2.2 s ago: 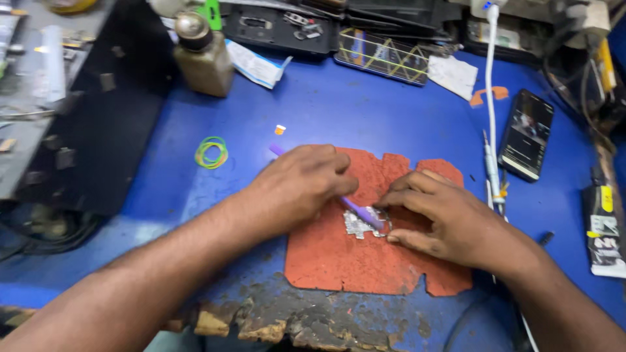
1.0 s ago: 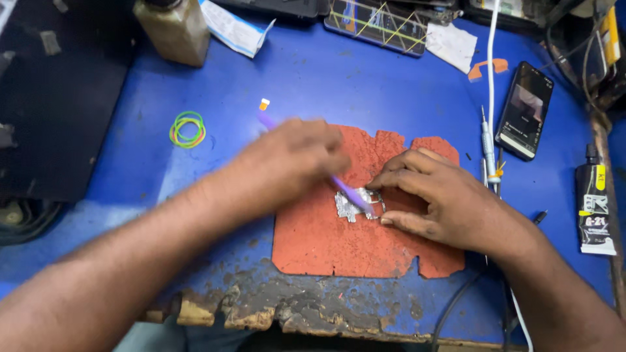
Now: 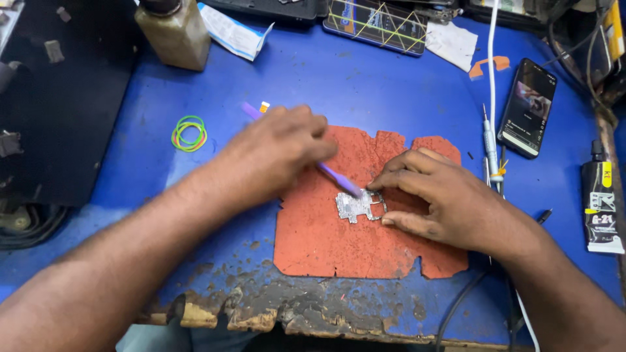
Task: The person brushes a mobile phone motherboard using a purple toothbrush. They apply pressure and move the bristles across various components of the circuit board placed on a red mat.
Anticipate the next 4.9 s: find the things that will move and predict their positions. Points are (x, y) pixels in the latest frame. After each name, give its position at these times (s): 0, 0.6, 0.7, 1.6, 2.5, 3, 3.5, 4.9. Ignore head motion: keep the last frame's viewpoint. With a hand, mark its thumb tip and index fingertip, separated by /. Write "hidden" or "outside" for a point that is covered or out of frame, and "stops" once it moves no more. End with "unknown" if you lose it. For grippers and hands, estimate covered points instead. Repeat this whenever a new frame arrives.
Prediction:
purple toothbrush: (304, 152) (312, 160) (317, 170) (310, 155) (305, 147) (320, 171) (317, 169) hidden
left hand: (313, 160)/(326, 157) (320, 163)/(327, 165) (326, 175)/(333, 176) (315, 161)/(326, 162) (308, 154)/(314, 155) (327, 178)/(340, 174) (331, 176)/(333, 177) (101, 31)/(124, 21)

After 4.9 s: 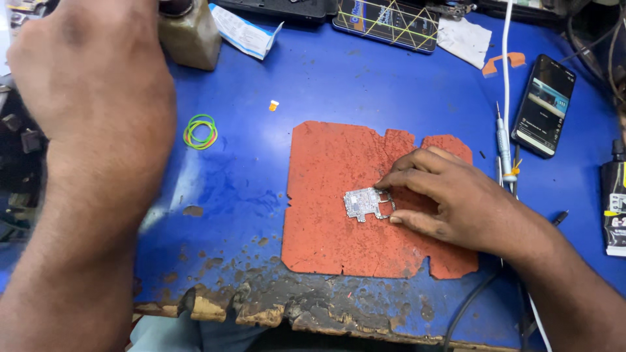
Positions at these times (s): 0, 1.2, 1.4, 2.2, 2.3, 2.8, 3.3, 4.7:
purple toothbrush: hidden (158, 1) outside outside outside outside hidden (304, 166)
left hand: (114, 30)/(136, 20) (122, 39)/(125, 16) (117, 36)/(119, 13) (120, 30)/(117, 4) (120, 36)/(120, 4) (120, 42)/(119, 8) (134, 42)/(152, 9) (307, 179)/(320, 170)

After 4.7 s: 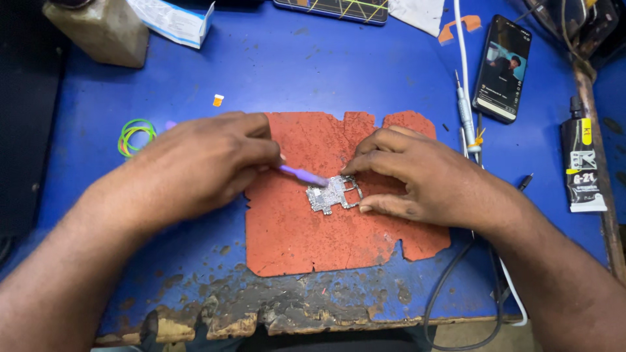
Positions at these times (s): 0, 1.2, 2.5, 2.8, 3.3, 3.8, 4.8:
purple toothbrush: (256, 158) (264, 166) (261, 162) (260, 162) (274, 171) (282, 177) (268, 159)
left hand: (261, 172)/(275, 160) (272, 185)/(278, 174) (266, 184)/(279, 172) (269, 184)/(283, 172) (274, 188)/(289, 177) (278, 193)/(292, 182) (266, 179)/(284, 168)

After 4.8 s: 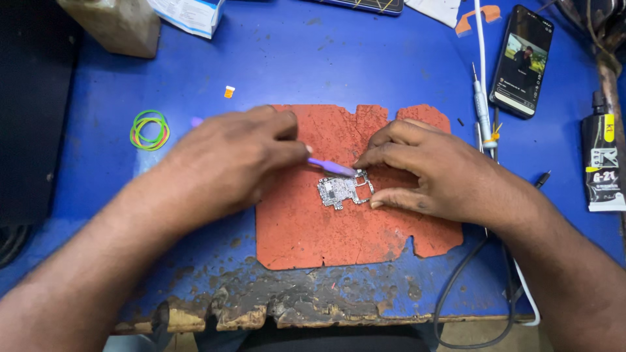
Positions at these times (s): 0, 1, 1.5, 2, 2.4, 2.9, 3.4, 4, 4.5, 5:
purple toothbrush: (280, 151) (281, 152) (281, 154) (289, 169) (272, 151) (272, 153) (286, 159) (291, 164) (276, 157) (276, 155)
left hand: (278, 171)/(296, 160) (276, 174)/(304, 167) (276, 173)/(306, 166) (275, 183)/(304, 174) (256, 170)/(294, 166) (265, 172)/(287, 170) (269, 175)/(302, 163) (271, 176)/(295, 169) (274, 162)/(276, 151) (275, 161)/(280, 158)
right hand: (373, 212)/(360, 166) (370, 210)/(352, 156) (373, 211)/(353, 161) (372, 213)/(354, 160) (369, 214)/(352, 160) (370, 212)/(352, 161) (371, 212)/(355, 162) (370, 213)/(352, 159) (370, 213)/(351, 159) (384, 209)/(356, 140)

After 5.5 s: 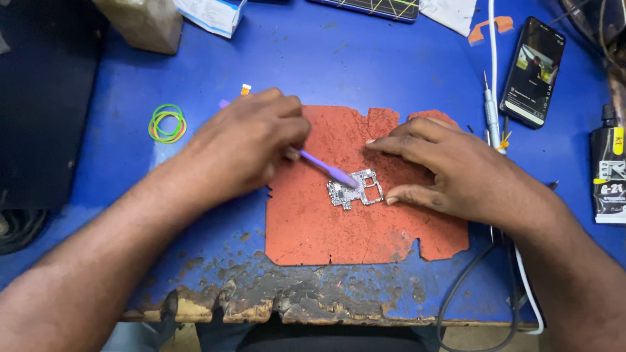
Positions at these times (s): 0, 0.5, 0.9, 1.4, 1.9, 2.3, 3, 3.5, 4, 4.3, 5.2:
purple toothbrush: (291, 148) (302, 160) (293, 146) (304, 163) (310, 171) (300, 153) (304, 160) (292, 140) (302, 156) (306, 163) (307, 171)
left hand: (289, 153)/(293, 151) (289, 161)/(302, 157) (293, 155)/(300, 151) (298, 165)/(305, 160) (302, 170)/(309, 166) (291, 159)/(298, 155) (296, 166)/(305, 163) (292, 155)/(300, 148) (295, 160)/(306, 156) (304, 167)/(306, 163) (303, 169)/(313, 166)
right hand: (388, 208)/(370, 145) (388, 208)/(369, 148) (388, 209)/(369, 148) (389, 207)/(370, 149) (389, 207)/(372, 153) (388, 207)/(376, 162) (388, 209)/(377, 170) stops

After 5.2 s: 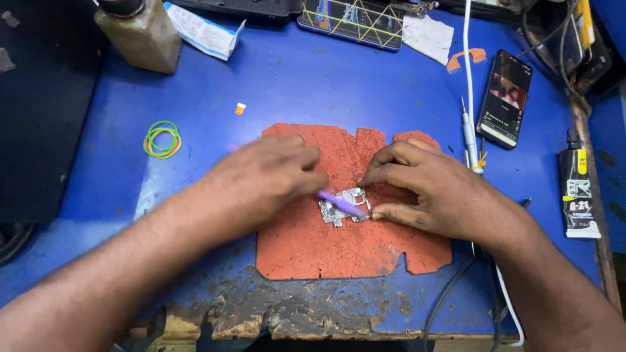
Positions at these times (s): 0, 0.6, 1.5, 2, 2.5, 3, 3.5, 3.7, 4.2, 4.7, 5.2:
purple toothbrush: (301, 184) (302, 183) (304, 190) (289, 165) (296, 173) (305, 187) (291, 171) (291, 168) (304, 186) (288, 169) (289, 168)
left hand: (298, 182)/(307, 179) (302, 184)/(308, 182) (304, 186)/(311, 187) (288, 174)/(297, 171) (289, 181)/(304, 175) (305, 187)/(309, 185) (296, 180)/(305, 176) (282, 174)/(296, 171) (297, 193)/(308, 189) (286, 176)/(299, 170) (283, 178)/(298, 173)

